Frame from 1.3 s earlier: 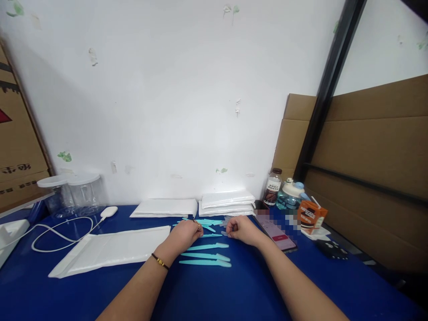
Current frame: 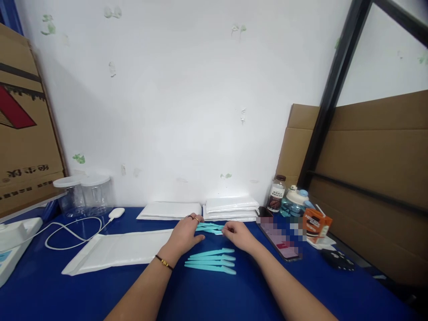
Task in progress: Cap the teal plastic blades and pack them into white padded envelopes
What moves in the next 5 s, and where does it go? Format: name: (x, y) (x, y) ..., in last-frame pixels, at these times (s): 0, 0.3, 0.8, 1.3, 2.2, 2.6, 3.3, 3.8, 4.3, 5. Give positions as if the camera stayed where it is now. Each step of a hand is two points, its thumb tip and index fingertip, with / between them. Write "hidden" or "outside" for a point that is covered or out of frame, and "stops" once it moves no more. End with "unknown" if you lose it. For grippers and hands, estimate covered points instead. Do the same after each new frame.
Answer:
teal plastic blade: hidden (210, 227) (207, 221) (212, 227) (217, 235) (212, 250) stops
left hand: (202, 236)/(204, 224) (207, 230)/(209, 230) (207, 220)/(209, 221) (212, 224)/(213, 229) (218, 231)/(216, 238) (217, 242)/(215, 243) (203, 239)/(205, 237) (203, 240)/(205, 238) (207, 239)/(209, 239) (193, 228)/(193, 229)
right hand: (224, 231)/(224, 236) (225, 228)/(226, 235) (239, 233)/(236, 233) (237, 222)/(234, 221) (223, 231)/(223, 235) (237, 225)/(235, 226) (231, 234)/(233, 236) (232, 237)/(231, 236) (228, 242)/(228, 240) (233, 228)/(232, 229)

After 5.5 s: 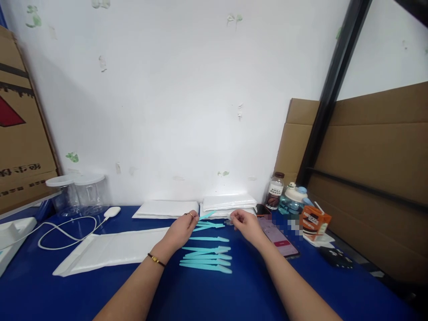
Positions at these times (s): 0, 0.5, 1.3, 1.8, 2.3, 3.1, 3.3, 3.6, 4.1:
teal plastic blade: (203, 218) (210, 223) (210, 258) (210, 258) hidden hidden hidden hidden hidden
left hand: (197, 217)/(197, 224) (202, 223)/(201, 232) (197, 230)/(197, 227) (195, 227)/(194, 232) (197, 222)/(200, 226) (194, 216)/(196, 221) (194, 216)/(196, 221) (196, 217)/(198, 221) (199, 223)/(201, 227)
right hand: (231, 217)/(231, 220) (225, 225)/(225, 221) (233, 226)/(230, 226) (235, 224)/(234, 228) (233, 217)/(234, 217) (232, 217)/(233, 220) (232, 217)/(233, 220) (229, 220)/(230, 222) (228, 226)/(229, 229)

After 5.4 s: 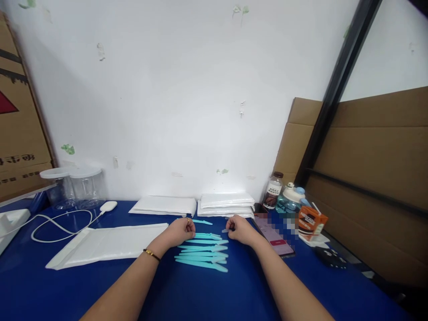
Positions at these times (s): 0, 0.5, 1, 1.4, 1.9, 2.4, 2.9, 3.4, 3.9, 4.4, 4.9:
teal plastic blade: (205, 235) (205, 234) (206, 236) (203, 220) (206, 223) (205, 242) stops
teal plastic blade: (199, 222) (199, 222) (199, 222) (199, 222) (199, 222) (198, 222) (198, 231) stops
clear plastic blade cap: (225, 231) (223, 226) (221, 225) (220, 215) (216, 220) (216, 242) stops
clear plastic blade cap: hidden hidden hidden hidden hidden hidden hidden hidden hidden (228, 221) (216, 229)
left hand: (194, 235)/(193, 234) (195, 231)/(194, 234) (195, 234)/(196, 236) (196, 217)/(196, 224) (198, 221)/(197, 228) (194, 227)/(198, 227) (192, 230)/(194, 230) stops
right hand: (231, 233)/(227, 230) (230, 229)/(227, 228) (224, 228)/(224, 223) (226, 216)/(224, 215) (222, 221)/(220, 219) (235, 224)/(230, 223) (231, 224)/(225, 219) (234, 222)/(227, 220) (235, 222)/(229, 219) (230, 226)/(225, 221) (222, 229)/(220, 225)

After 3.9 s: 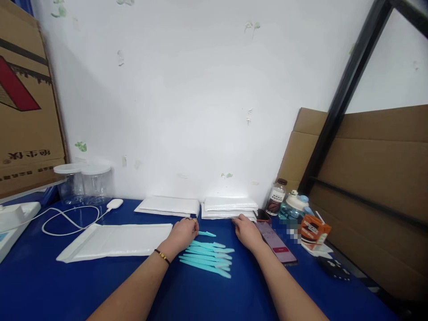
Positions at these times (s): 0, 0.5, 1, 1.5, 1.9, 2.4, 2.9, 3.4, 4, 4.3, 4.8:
white padded envelope: (116, 241) (116, 241) (116, 241) (116, 241) (120, 243) (124, 242) (170, 270) (170, 274) (174, 269) (193, 264) (196, 254)
bunch of teal plastic blades: (207, 259) (207, 259) (207, 259) (207, 259) (203, 252) (211, 251) (250, 231) (256, 251) (235, 272) (232, 252) hidden
clear plastic blade cap: hidden (232, 225) (220, 232) (218, 237) hidden hidden hidden hidden hidden hidden hidden
left hand: (196, 233)/(197, 233) (196, 233)/(199, 233) (197, 233)/(199, 234) (205, 238)/(206, 238) (161, 246)/(170, 210) (137, 265)/(150, 226) (179, 235)/(167, 213) outside/(192, 259) (178, 320)/(206, 269) (211, 293)/(220, 251) (223, 235)/(215, 203)
right hand: (238, 227)/(232, 224) (234, 230)/(229, 224) (226, 232)/(225, 228) (219, 239)/(216, 232) (211, 270)/(206, 248) (219, 260)/(211, 248) (244, 227)/(242, 226) (249, 247)/(247, 246) (253, 284)/(246, 277) (247, 252)/(242, 251) (214, 204)/(217, 206)

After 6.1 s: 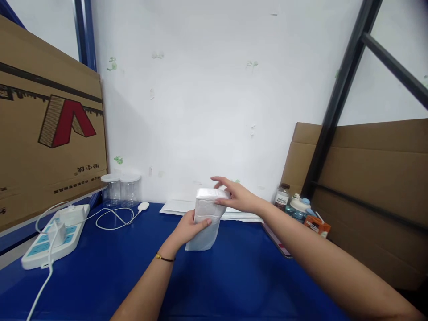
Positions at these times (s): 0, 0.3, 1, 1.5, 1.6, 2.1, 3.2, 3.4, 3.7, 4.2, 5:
white padded envelope: (206, 220) (204, 222) (237, 207) (240, 203) stops
white padded envelope: (178, 206) (178, 206) (178, 206) (187, 204) (187, 206) (205, 225) (191, 198) (179, 196) (171, 186) (149, 234) (149, 234)
teal plastic blade: hidden hidden hidden hidden hidden hidden hidden hidden hidden (215, 224) (227, 237)
left hand: (211, 221)/(211, 214) (208, 221)/(207, 214) (194, 216)/(188, 211) (191, 213)/(192, 217) (189, 211)/(190, 214) (196, 204)/(188, 198) (194, 178)/(188, 175) (181, 175)/(176, 173) (188, 198)/(183, 176) (216, 231)/(212, 215) (223, 238)/(221, 237)
right hand: (218, 204)/(212, 187) (215, 201)/(219, 206) (249, 197)/(253, 195) (207, 211)/(205, 210) (210, 215)/(205, 212) (242, 240)/(226, 233) (245, 234)/(237, 226) (244, 235)/(237, 226) (240, 255)/(231, 223) (240, 230)/(235, 226) (236, 238)/(234, 236)

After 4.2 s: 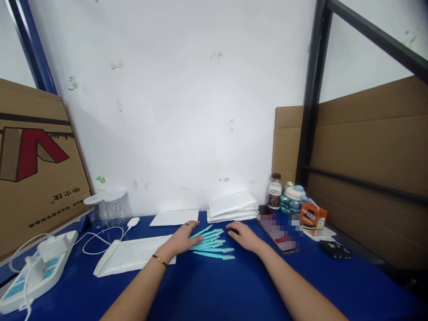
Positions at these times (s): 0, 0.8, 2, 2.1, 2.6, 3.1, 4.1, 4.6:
teal plastic blade: (202, 231) (217, 242) (208, 230) (207, 229) stops
teal plastic blade: hidden (215, 248) (215, 248) (215, 248) (217, 243) (213, 234) (213, 234) hidden
teal plastic blade: hidden hidden hidden hidden hidden hidden (216, 251) (213, 237)
left hand: (202, 240)/(199, 221) (213, 243)/(213, 243) (205, 234)/(205, 232) (208, 235)/(207, 233) (210, 242)/(208, 244) (214, 250)/(212, 246) (211, 253)/(210, 249) (204, 240)/(206, 242)
right hand: (231, 232)/(226, 228) (227, 241)/(225, 239) (234, 231)/(234, 230) (232, 233)/(233, 233) (231, 246)/(233, 244) (235, 255)/(233, 247) (228, 246)/(225, 245) (231, 238)/(229, 240)

